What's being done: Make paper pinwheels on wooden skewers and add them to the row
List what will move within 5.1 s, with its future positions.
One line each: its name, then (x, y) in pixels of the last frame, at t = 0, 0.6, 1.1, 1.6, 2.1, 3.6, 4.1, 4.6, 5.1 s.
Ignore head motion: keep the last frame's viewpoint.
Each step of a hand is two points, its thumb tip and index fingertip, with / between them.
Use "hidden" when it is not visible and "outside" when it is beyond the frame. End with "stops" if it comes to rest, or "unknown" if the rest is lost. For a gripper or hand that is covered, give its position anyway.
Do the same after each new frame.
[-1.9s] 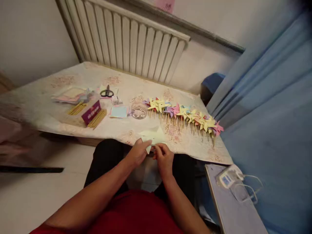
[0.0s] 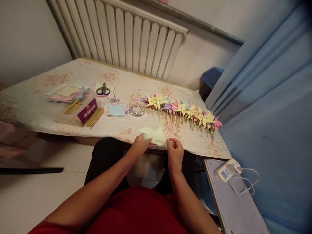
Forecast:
pale green paper pinwheel: (154, 136) (156, 143) (158, 139) (156, 137) (153, 137) (157, 139) stops
left hand: (154, 139)/(153, 136) (155, 147)/(156, 143) (157, 142)/(156, 139) (158, 138)/(156, 140) (153, 137)/(153, 137) (156, 141)/(154, 142) stops
right hand: (167, 140)/(168, 140) (156, 142)/(155, 138) (159, 138)/(158, 136) (157, 137)/(157, 133) (168, 147)/(168, 145) (158, 144)/(159, 148) stops

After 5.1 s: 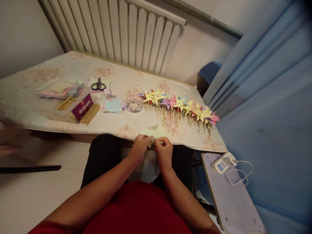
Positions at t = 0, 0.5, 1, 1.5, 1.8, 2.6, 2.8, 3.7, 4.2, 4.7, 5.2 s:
pale green paper pinwheel: (155, 135) (153, 134) (156, 141) (156, 144) (160, 137) (158, 135) stops
left hand: (154, 136)/(151, 138) (153, 136)/(152, 137) (155, 142)/(155, 142) (155, 146)/(152, 146) (152, 136)/(154, 137) (158, 136)/(155, 137) (158, 135)/(156, 137) (155, 137)/(153, 139) stops
right hand: (155, 139)/(157, 143) (164, 136)/(166, 138) (158, 140)/(156, 138) (156, 144)/(154, 141) (160, 136)/(158, 135) (159, 135)/(157, 133) (159, 135)/(158, 132) (157, 145)/(155, 145) (158, 139)/(158, 144) stops

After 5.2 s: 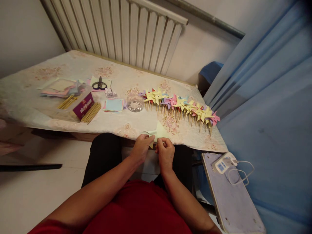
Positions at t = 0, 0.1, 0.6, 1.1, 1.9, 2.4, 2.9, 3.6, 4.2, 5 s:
pale green paper pinwheel: (156, 135) (156, 135) (155, 141) (155, 145) (156, 138) (155, 138) (154, 138) stops
left hand: (155, 136)/(152, 139) (156, 136)/(152, 139) (155, 141)/(155, 140) (154, 146)/(153, 146) (157, 140)/(157, 140) (157, 137)/(157, 139) (154, 136)/(155, 138) (156, 138)/(155, 141) (155, 137)/(153, 140) (154, 138)/(152, 142)
right hand: (158, 138)/(157, 142) (159, 138)/(158, 142) (166, 137)/(164, 137) (155, 144)/(156, 144) (157, 137)/(157, 137) (159, 136)/(157, 136) (160, 149)/(157, 146) (156, 141)/(156, 144) stops

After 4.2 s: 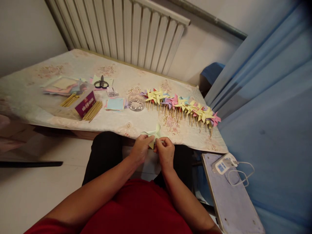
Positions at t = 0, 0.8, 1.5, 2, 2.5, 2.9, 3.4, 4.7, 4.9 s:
right hand: (157, 138)/(157, 143) (156, 139)/(156, 143) (156, 139)/(156, 142) (155, 138)/(156, 142) (155, 139)/(156, 143) (155, 139)/(156, 143) (157, 140)/(158, 143) (154, 136)/(154, 136) (154, 132)/(153, 132)

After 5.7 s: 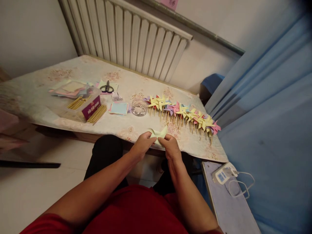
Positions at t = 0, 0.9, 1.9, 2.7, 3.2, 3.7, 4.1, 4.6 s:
pale green paper pinwheel: (157, 136) (157, 138) (128, 98) (130, 98) (130, 97) (140, 103) (152, 114) (154, 116)
left hand: (158, 139)/(156, 139) (157, 138)/(156, 140) (128, 99)/(125, 102) (130, 98)/(128, 100) (129, 97)/(128, 99) (139, 103)/(139, 104) (151, 114)/(150, 116) (154, 117)/(152, 119)
right hand: (158, 138)/(156, 137) (156, 139)/(155, 139) (142, 106)/(141, 108) (137, 109)/(136, 107) (139, 106)/(136, 106) (151, 126)/(149, 127) (151, 131)/(147, 132) (152, 129)/(149, 132)

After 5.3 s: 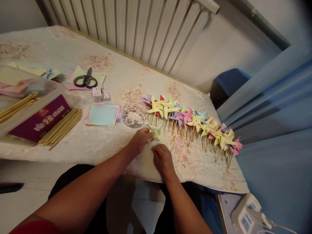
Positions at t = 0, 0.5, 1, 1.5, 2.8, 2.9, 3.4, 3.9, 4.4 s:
small silver thumbtack: hidden hidden (157, 152) (158, 137) (158, 138) (158, 138) hidden hidden hidden
left hand: (156, 133)/(153, 134) (156, 134)/(153, 136) (156, 135)/(153, 137) (158, 136)/(152, 139) (156, 137)/(153, 141) (156, 137)/(153, 141) (156, 137)/(152, 140) (157, 138)/(156, 138) (157, 139)/(156, 140)
right hand: (156, 151)/(151, 152) (157, 151)/(154, 153) (159, 153)/(157, 156) (160, 138)/(158, 140) (160, 138)/(158, 142) (160, 138)/(158, 142) (158, 138)/(160, 139) (158, 139)/(158, 136) (158, 139)/(157, 137)

